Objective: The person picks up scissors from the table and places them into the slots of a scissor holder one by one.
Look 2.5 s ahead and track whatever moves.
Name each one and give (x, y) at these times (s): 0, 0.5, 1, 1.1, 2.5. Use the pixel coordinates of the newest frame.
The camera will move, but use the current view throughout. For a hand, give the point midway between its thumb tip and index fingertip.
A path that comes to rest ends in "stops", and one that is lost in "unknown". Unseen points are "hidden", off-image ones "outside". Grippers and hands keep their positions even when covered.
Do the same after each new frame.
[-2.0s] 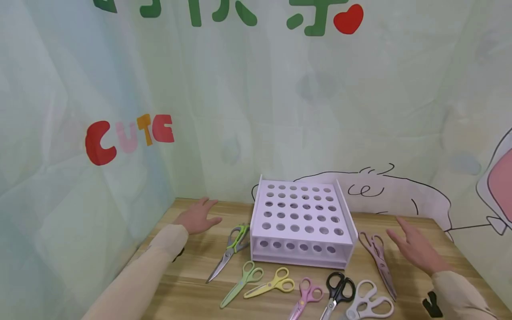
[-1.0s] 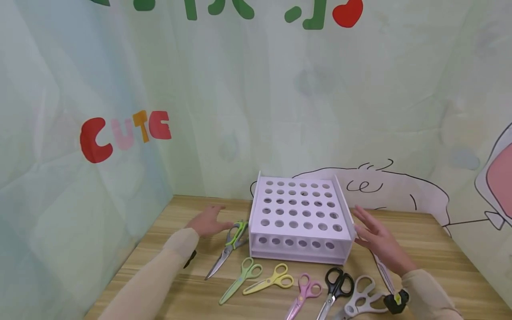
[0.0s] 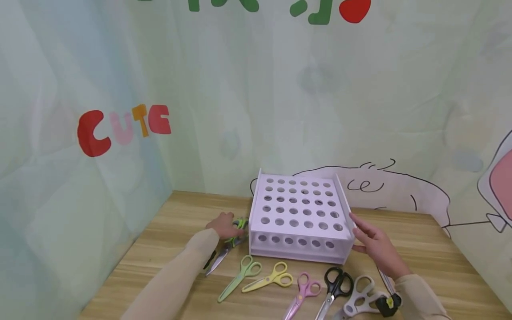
large green and gray scissors: (230, 245) (229, 245) (230, 244) (229, 244) (226, 227)
left hand: (230, 222) (230, 231) (231, 227) (231, 227) (223, 208)

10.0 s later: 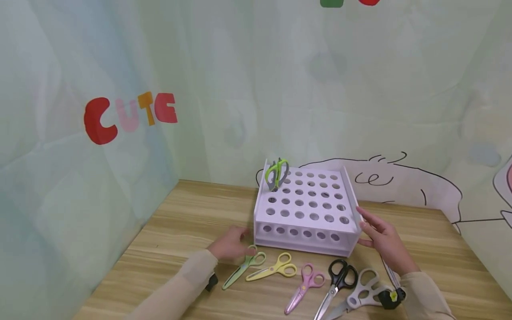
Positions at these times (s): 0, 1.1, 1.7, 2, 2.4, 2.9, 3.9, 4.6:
small pale green scissors: (246, 265) (245, 264) (244, 261) (245, 258) (247, 252) (246, 232) (265, 186) (271, 184)
left hand: (245, 241) (246, 251) (247, 246) (246, 243) (245, 237) (245, 217) (257, 170) (261, 169)

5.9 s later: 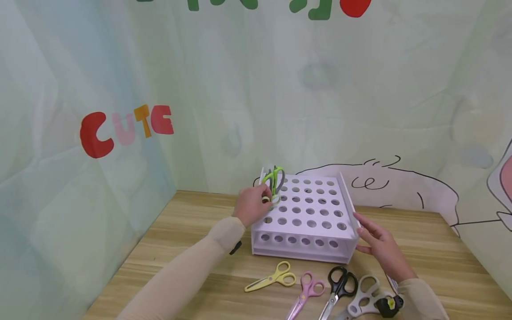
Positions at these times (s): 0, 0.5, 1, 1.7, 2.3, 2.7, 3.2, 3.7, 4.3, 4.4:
left hand: (262, 201) (263, 202) (260, 196) (257, 203) (258, 225) (264, 241) (272, 257) (275, 267) (273, 273) (273, 273)

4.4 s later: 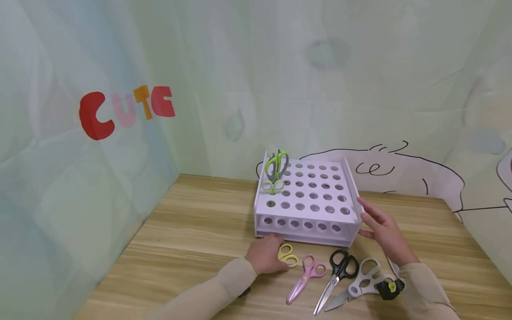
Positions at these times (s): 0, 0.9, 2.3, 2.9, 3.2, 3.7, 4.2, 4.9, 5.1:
small yellow scissors: (281, 258) (281, 260) (279, 244) (281, 230) (283, 218) (278, 192) (274, 181) (271, 187) (271, 190)
left hand: (275, 257) (272, 252) (275, 233) (277, 219) (278, 206) (270, 180) (265, 171) (260, 178) (260, 181)

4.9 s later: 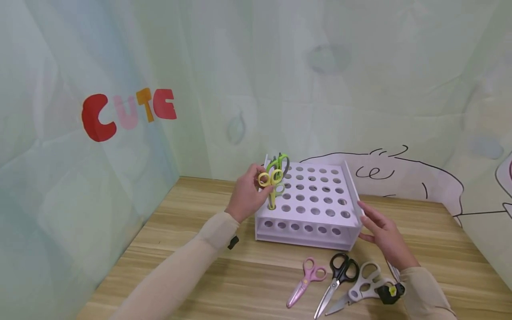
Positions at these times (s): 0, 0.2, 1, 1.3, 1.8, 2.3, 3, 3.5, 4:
small yellow scissors: (272, 190) (272, 193) (273, 199) stops
left hand: (261, 181) (261, 184) (264, 194) (264, 197) (263, 200) (264, 198) (265, 188) (276, 199) (291, 224)

